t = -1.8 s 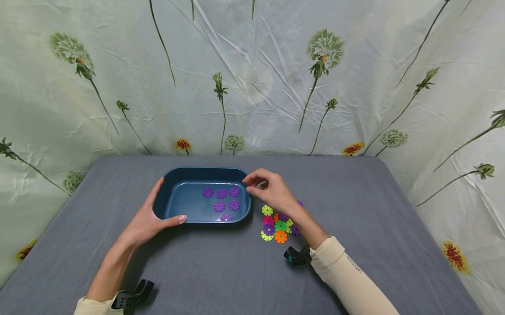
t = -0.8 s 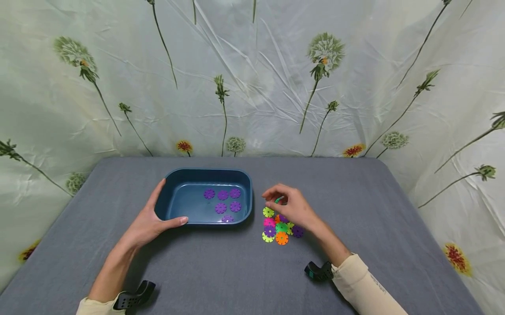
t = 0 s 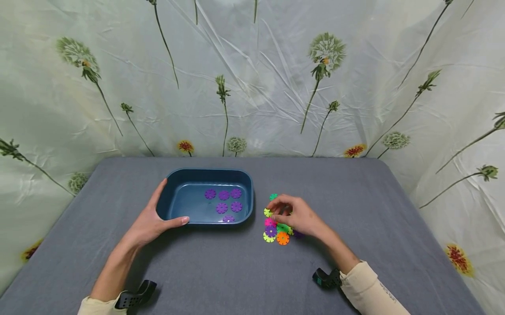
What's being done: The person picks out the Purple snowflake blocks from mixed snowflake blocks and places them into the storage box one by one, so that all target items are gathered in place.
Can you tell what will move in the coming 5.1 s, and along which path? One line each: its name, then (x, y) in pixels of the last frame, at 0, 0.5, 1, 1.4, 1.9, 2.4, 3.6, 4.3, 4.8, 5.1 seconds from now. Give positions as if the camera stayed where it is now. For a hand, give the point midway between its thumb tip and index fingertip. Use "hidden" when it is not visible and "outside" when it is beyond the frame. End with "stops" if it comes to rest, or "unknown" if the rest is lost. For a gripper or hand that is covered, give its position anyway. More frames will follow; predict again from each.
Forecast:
purple snowflake block: (271, 232) (271, 232) (270, 230) (270, 230) (271, 228) (267, 224) (259, 202) (251, 193) (242, 189) (236, 189)
right hand: (267, 216) (266, 225) (265, 231) (265, 232) (266, 229) (265, 225) (257, 202) (249, 192) (240, 189) (234, 188)

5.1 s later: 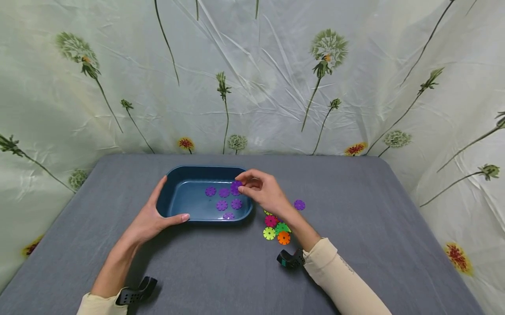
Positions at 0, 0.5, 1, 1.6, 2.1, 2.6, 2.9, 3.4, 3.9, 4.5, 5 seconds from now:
purple snowflake block: (237, 186) (231, 185) (226, 187) (219, 187) (216, 189) (211, 193) (209, 196) (210, 199) (208, 203) stops
right hand: (235, 186) (229, 184) (223, 185) (216, 187) (213, 189) (209, 193) (206, 196) (207, 198) (208, 195) (209, 193) (217, 192)

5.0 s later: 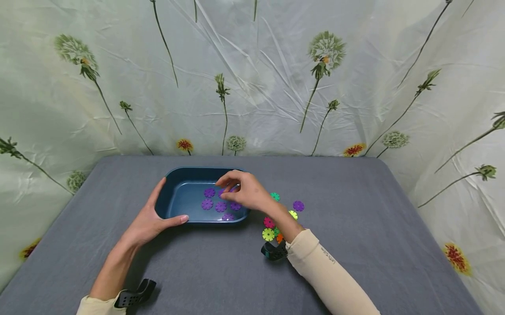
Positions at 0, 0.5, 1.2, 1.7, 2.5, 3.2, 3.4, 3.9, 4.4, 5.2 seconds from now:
purple snowflake block: (282, 218) (282, 218) (282, 218) (282, 218) (282, 218) (282, 217) (282, 217) (283, 216) (277, 207) (263, 197)
right hand: (216, 193) (225, 192) (245, 193) (256, 196) (275, 209) (277, 218) (278, 218) (280, 214) (275, 208) (263, 198)

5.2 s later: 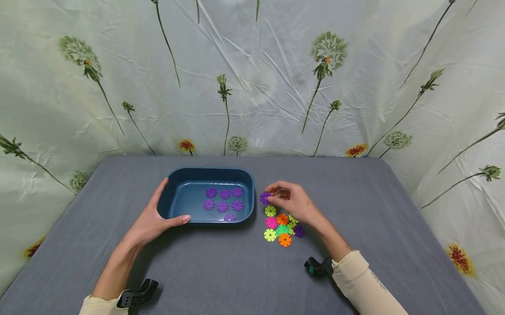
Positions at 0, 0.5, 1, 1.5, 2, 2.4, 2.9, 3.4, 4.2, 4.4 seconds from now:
purple snowflake block: (265, 198) (254, 194) (243, 192) (237, 190) (227, 192) (222, 198) (216, 204) (212, 210) (211, 216) (211, 216)
right hand: (265, 198) (253, 193) (243, 190) (235, 189) (225, 192) (219, 197) (213, 203) (209, 209) (209, 214) (210, 209)

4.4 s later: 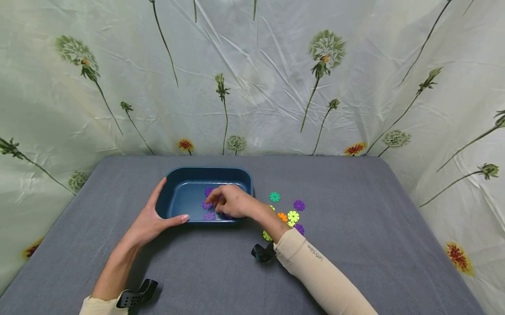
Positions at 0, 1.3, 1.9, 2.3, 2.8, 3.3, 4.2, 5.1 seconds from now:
right hand: (209, 209) (226, 193) (241, 194) (252, 196) (265, 199) (276, 206) (293, 224) (293, 228)

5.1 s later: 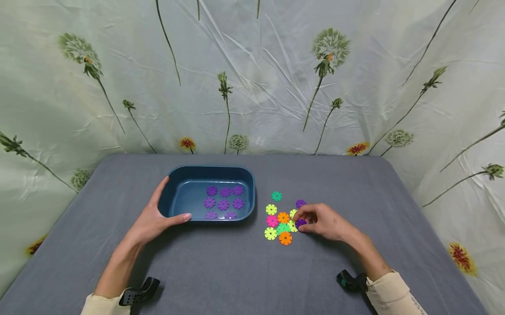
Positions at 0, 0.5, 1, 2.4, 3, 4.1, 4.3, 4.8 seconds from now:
purple snowflake block: (301, 225) (290, 213) (277, 203) (238, 188) (226, 186) (213, 185) (210, 184) (205, 188)
right hand: (295, 227) (287, 214) (274, 204) (238, 187) (225, 185) (210, 183) (208, 183) (203, 186)

